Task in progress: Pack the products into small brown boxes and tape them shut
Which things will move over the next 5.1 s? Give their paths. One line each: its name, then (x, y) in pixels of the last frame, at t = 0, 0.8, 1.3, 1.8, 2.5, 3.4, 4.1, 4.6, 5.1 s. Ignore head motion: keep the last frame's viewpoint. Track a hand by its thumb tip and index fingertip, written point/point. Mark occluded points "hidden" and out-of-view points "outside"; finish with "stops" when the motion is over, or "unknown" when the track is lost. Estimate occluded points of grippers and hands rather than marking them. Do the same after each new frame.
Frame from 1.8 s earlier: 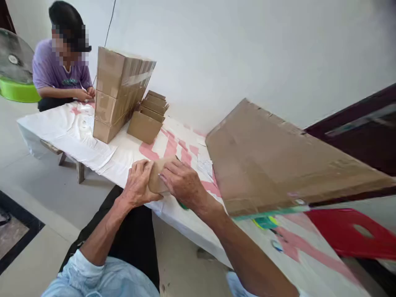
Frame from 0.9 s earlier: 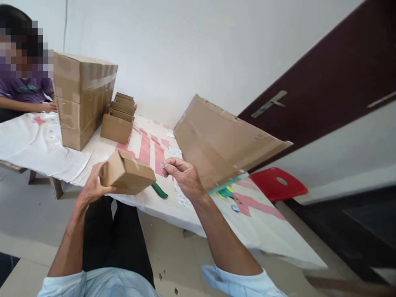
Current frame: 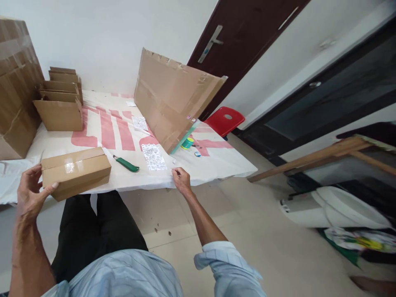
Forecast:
left hand: (64, 185)/(41, 168) (64, 184)/(41, 168) (65, 184)/(41, 168) (64, 183)/(42, 167) (64, 185)/(41, 167) (51, 176)/(24, 164) (157, 164)/(162, 159) (160, 164)/(162, 162) (160, 165)/(162, 163)
right hand: (173, 170)/(171, 172) (169, 164)/(166, 166) (167, 161)/(164, 163) (164, 160)/(161, 162) (163, 162)/(162, 165) (163, 161)/(162, 163) (164, 160)/(163, 160) (164, 160)/(163, 160) (166, 157)/(165, 160)

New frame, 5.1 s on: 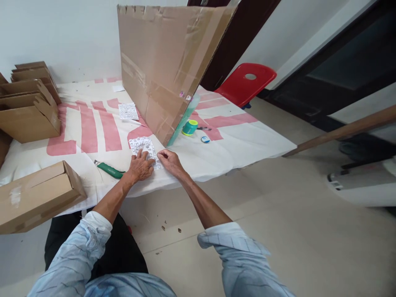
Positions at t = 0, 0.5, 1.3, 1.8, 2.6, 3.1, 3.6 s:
left hand: (151, 167)/(154, 163) (148, 164)/(154, 159) (102, 203)/(108, 198) (100, 208)/(106, 204) (100, 204)/(105, 197) (93, 197)/(97, 189) (100, 201)/(104, 194)
right hand: (157, 155)/(157, 157) (169, 146)/(164, 153) (162, 174)/(162, 174) (161, 172)/(160, 173) (159, 171)/(159, 171) stops

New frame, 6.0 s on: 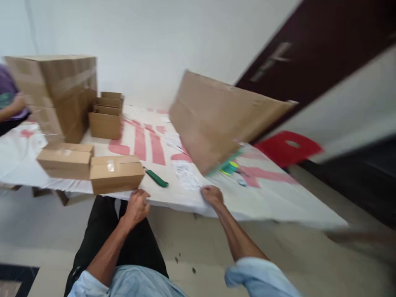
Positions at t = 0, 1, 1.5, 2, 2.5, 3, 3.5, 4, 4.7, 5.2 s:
larger sheet of printed stickers: (187, 174) (189, 170) (187, 170) (194, 164) (197, 154) (185, 154) (182, 148) stops
left hand: (147, 204)/(153, 200) (149, 195)/(154, 192) (150, 194)/(156, 193) (151, 195)/(156, 194) (151, 195)/(156, 195) (150, 195)/(156, 196) (150, 195)/(157, 195) (150, 195)/(157, 195) (149, 195)/(155, 195) (146, 192)/(151, 189)
right hand: (196, 187)/(200, 184) (208, 182)/(202, 182) (199, 174)/(197, 175) (203, 160)/(204, 161) (204, 147)/(208, 149) (192, 155)/(194, 155) (189, 151)/(188, 151) (191, 154)/(190, 156) (206, 162)/(201, 161) (188, 183)/(185, 181)

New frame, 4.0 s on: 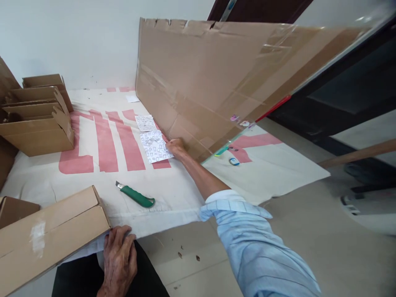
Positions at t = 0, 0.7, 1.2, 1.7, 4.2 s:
green utility knife: (136, 196) (136, 196) (136, 196) (133, 194) (142, 107)
left hand: (126, 240)/(136, 239) (126, 238)/(134, 237) (121, 233)/(126, 225) (134, 211)/(139, 203) unknown
right hand: (166, 146)/(165, 147) (185, 158)/(179, 157) (172, 191)/(168, 189) (171, 191)/(167, 190) (141, 110)/(144, 111)

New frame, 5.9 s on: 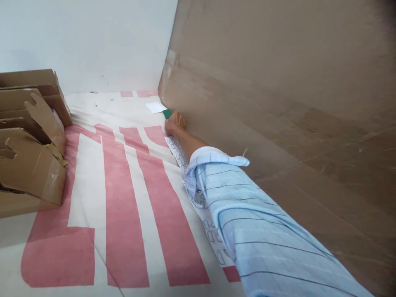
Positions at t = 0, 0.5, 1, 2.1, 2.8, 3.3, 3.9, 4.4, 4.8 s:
green utility knife: (168, 115) (177, 95) (237, 221) outside stops
blank white paper slip: (156, 107) (164, 86) (180, 194) outside stops
right hand: (169, 120)/(173, 117) (176, 108)/(181, 102) (253, 270)/(240, 225) unknown

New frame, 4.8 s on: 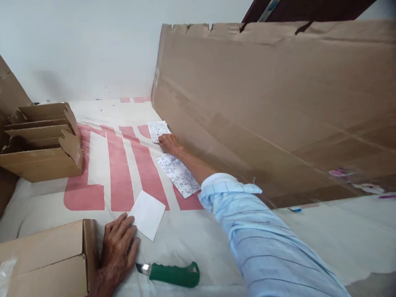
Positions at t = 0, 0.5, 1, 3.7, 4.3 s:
larger sheet of printed stickers: (178, 175) (178, 175) (178, 175) (170, 150) (174, 157)
green utility knife: (170, 274) (170, 274) (170, 274) (170, 274) (161, 275)
right hand: (161, 144)/(158, 143) (179, 142)/(177, 146) (195, 177)/(194, 180) (177, 136)/(179, 138) (169, 280)/(163, 267)

